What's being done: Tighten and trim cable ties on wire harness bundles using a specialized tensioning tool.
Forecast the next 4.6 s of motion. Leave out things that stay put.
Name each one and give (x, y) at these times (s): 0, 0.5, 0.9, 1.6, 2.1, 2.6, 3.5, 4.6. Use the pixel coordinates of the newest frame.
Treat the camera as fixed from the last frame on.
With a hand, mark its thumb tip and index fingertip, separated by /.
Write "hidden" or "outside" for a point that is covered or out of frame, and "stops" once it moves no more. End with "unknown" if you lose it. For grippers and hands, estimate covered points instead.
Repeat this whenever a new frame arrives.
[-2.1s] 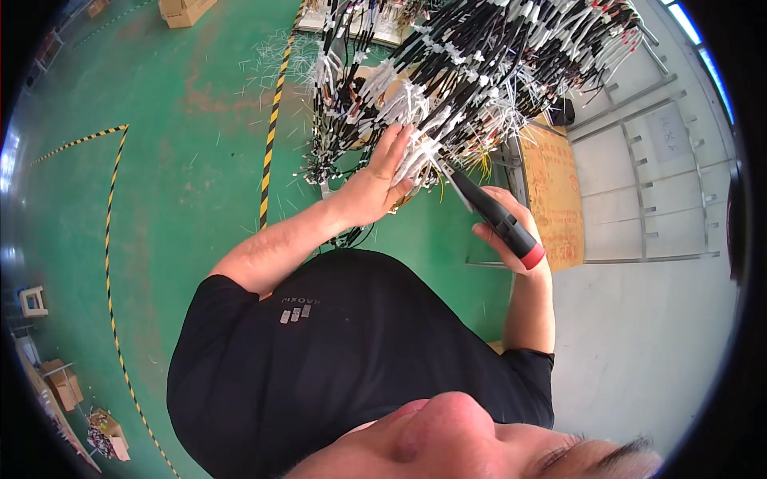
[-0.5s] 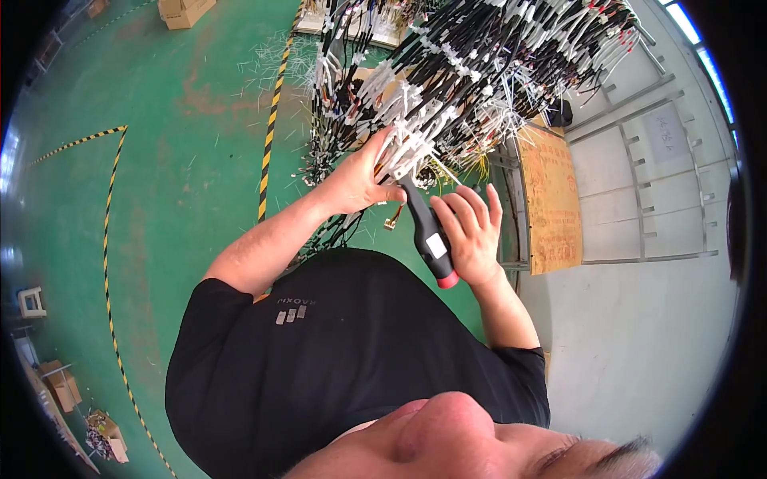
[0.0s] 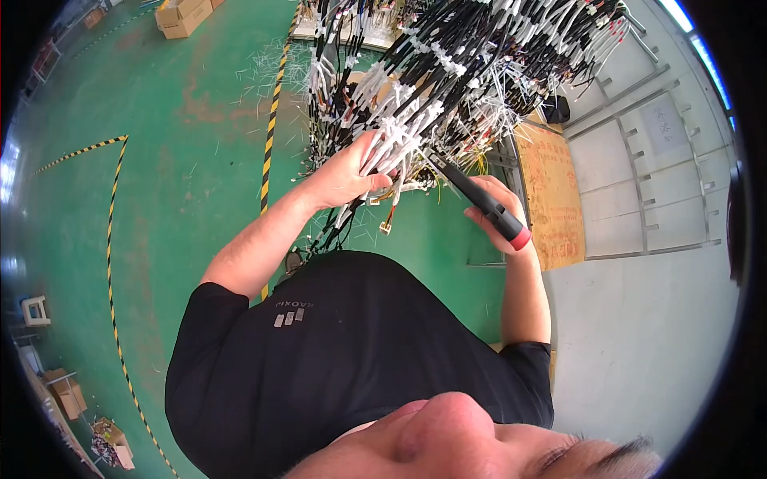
black cable tie gun with red cap: (487, 205) (485, 203) (471, 214) (484, 202) (419, 224) (488, 190) (472, 186) (441, 185)
black wire harness bundle with white labels: (417, 114) (415, 114) (419, 113) (416, 109) (406, 107) (407, 106) (394, 98) (438, 37)
left hand: (396, 180)/(392, 132) (396, 180)/(391, 134) (393, 181)/(389, 137) (385, 153)/(398, 148) (402, 176)/(402, 151) (389, 152)/(394, 167) (367, 135)/(376, 146) (447, 88)/(427, 53)
right hand: (468, 212)/(468, 182) (465, 214)/(465, 182) (449, 214)/(460, 208) (457, 212)/(462, 184) (434, 210)/(426, 186) (463, 209)/(461, 181) (444, 184)/(455, 159) (431, 198)/(428, 177)

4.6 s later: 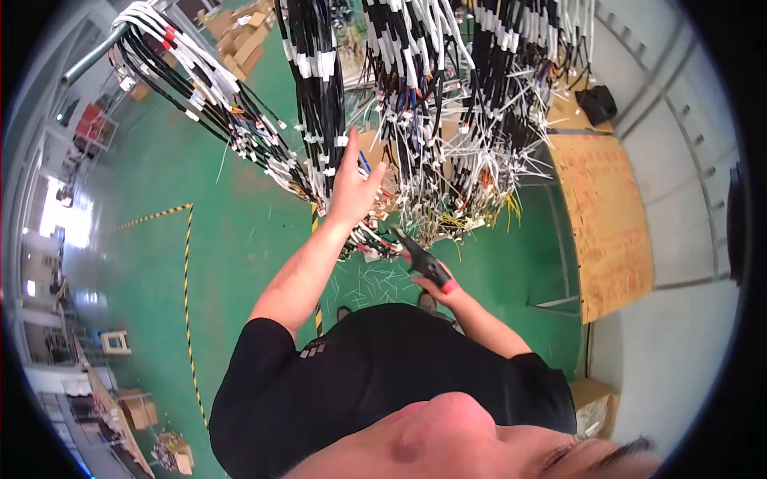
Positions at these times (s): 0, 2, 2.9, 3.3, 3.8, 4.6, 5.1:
black cable tie gun with red cap: (425, 262) (402, 281) (518, 218) (523, 223) (517, 222) (499, 177) (411, 126)
black wire harness bundle with white labels: (326, 126) (450, 19) stops
wire harness bundle with blue and orange wires: (405, 96) (405, 96) (410, 103) (402, 115) (417, 97) (375, 117) (372, 115)
left hand: (383, 165)/(353, 130) (381, 260)/(390, 248) (436, 141)/(399, 122) (395, 167)/(382, 161) (440, 115)/(388, 111) (371, 188)/(357, 164) (384, 183)/(340, 160)
right hand: (414, 278)/(409, 256) (396, 325)/(373, 244) (520, 245)/(499, 219) (520, 250)/(500, 221) (514, 252)/(494, 223) (485, 198)/(472, 155) (428, 148)/(395, 132)

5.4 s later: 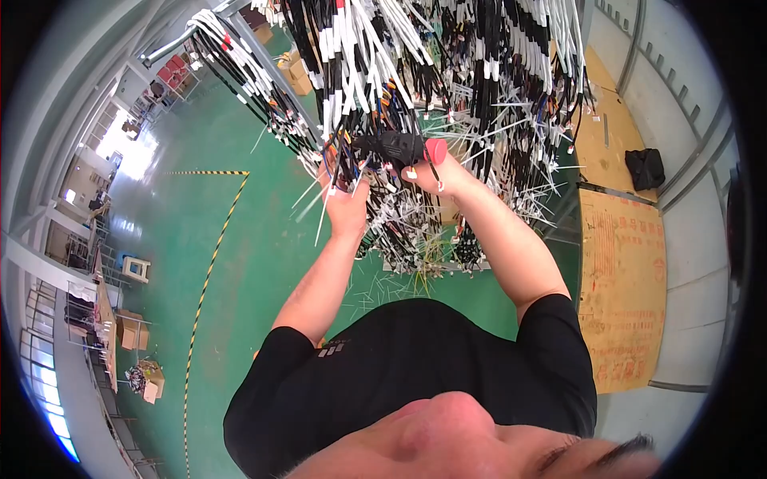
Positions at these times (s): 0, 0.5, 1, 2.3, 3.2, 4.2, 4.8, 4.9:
black cable tie gun with red cap: (399, 148) (396, 152) (396, 167) (405, 222) (413, 213) (429, 239) (417, 253) (414, 263)
wire harness bundle with blue and orange wires: (360, 126) (366, 126) (372, 115) (363, 160) (345, 167) (353, 176) (302, 191) (292, 192)
left hand: (368, 178)/(346, 154) (379, 185)/(346, 164) (364, 144)/(337, 98) (309, 219)/(380, 165) (361, 280)/(368, 238) (354, 311)/(354, 303) (320, 311)/(327, 296) (321, 303)/(333, 292)
right hand: (415, 167)/(383, 143) (401, 172)/(388, 147) (398, 184)/(383, 163) (395, 243)/(388, 227) (406, 230)/(403, 213) (415, 260)/(415, 248) (407, 270)/(404, 253) (403, 280)/(400, 264)

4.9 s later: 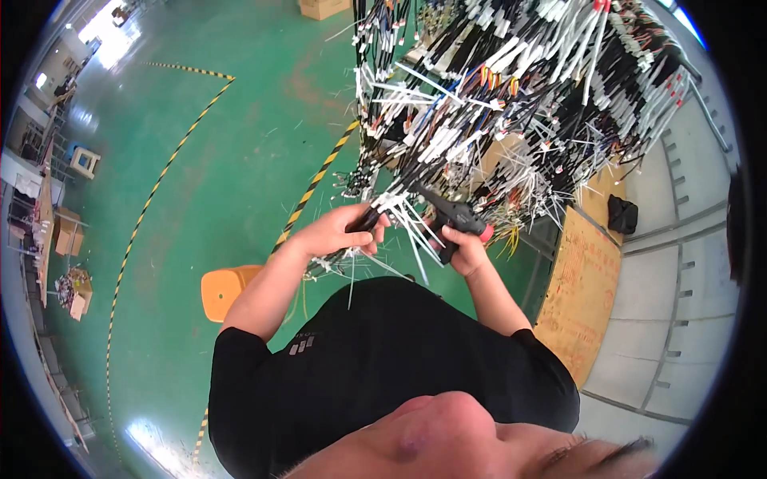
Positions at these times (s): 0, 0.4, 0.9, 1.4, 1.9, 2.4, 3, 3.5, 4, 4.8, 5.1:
black cable tie gun with red cap: (457, 216) (484, 259) (504, 253) (525, 244) (593, 233) (620, 214) (582, 232) (580, 251) (616, 202) (565, 106) (558, 107)
wire harness bundle with blue and orange wires: (461, 105) (471, 112) (478, 110) (468, 107) (472, 107) (486, 98) (481, 101) (480, 101) (495, 106) (492, 99) (494, 86)
left hand: (373, 235)/(383, 225) (372, 246)/(398, 241) (408, 197)/(448, 218) (452, 211)/(458, 185) (447, 196)/(450, 183) (430, 185)/(467, 152) (449, 163)/(466, 132) (462, 138)/(465, 114) (462, 119)/(477, 139) (459, 116)/(475, 129) (463, 121)/(481, 136)
right hand: (445, 229)/(438, 213) (468, 282)/(473, 236) (491, 276)/(483, 250) (512, 269)/(503, 242) (566, 250)/(570, 209) (586, 237)/(596, 187) (545, 254)/(554, 202) (548, 268)/(556, 224) (588, 219)/(595, 174) (557, 142)/(552, 115) (564, 139)/(541, 104)

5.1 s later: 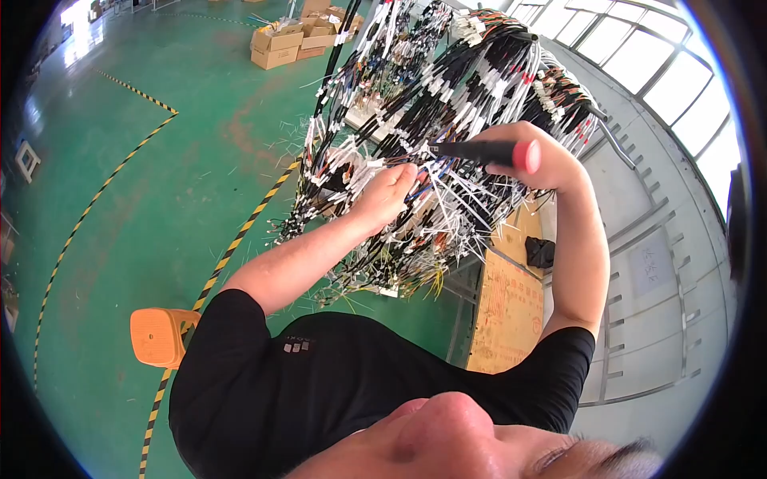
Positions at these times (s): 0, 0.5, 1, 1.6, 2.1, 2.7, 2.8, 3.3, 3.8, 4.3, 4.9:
black cable tie gun with red cap: (489, 152) (502, 157) (498, 158) (494, 186) (483, 217) (501, 210) (495, 211) (489, 209) (482, 228) (486, 232) (496, 225)
left hand: (413, 167)/(424, 180) (409, 165)/(421, 177) (405, 163)/(422, 177) (419, 177)/(423, 182) (424, 180)/(425, 184) (412, 167)/(422, 172) (411, 165)/(421, 168) (411, 165)/(420, 161) (418, 171)/(426, 170) (422, 177)/(428, 176) (420, 189)/(416, 170)
right hand: (493, 174)/(477, 151) (504, 188)/(482, 157) (491, 181)/(484, 156) (477, 203)/(477, 192) (492, 208)/(486, 180) (477, 227)/(478, 198) (473, 227)/(473, 200) (466, 227)/(468, 205) (460, 240)/(464, 209) (465, 236)/(474, 217) (472, 241)/(474, 216)

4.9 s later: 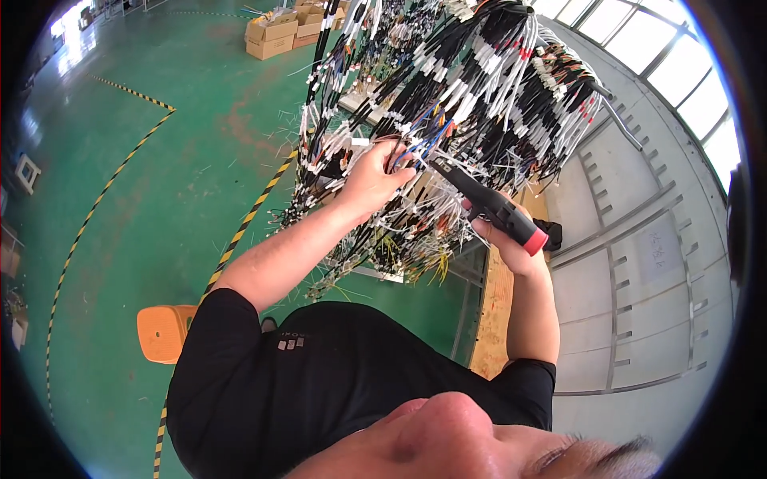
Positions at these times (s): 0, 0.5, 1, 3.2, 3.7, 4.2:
black cable tie gun with red cap: (495, 208) (492, 210) (493, 210) (478, 204) (483, 219) (475, 220)
left hand: (414, 173)/(409, 152) (418, 175)/(408, 170) (417, 173)/(407, 169) (407, 154)/(402, 162) (414, 159)/(405, 144) (424, 167)/(421, 157)
right hand: (470, 226)/(472, 200) (469, 228)/(474, 201) (472, 226)/(474, 197) (456, 214)/(458, 193) (462, 219)/(471, 194) (484, 212)/(485, 186)

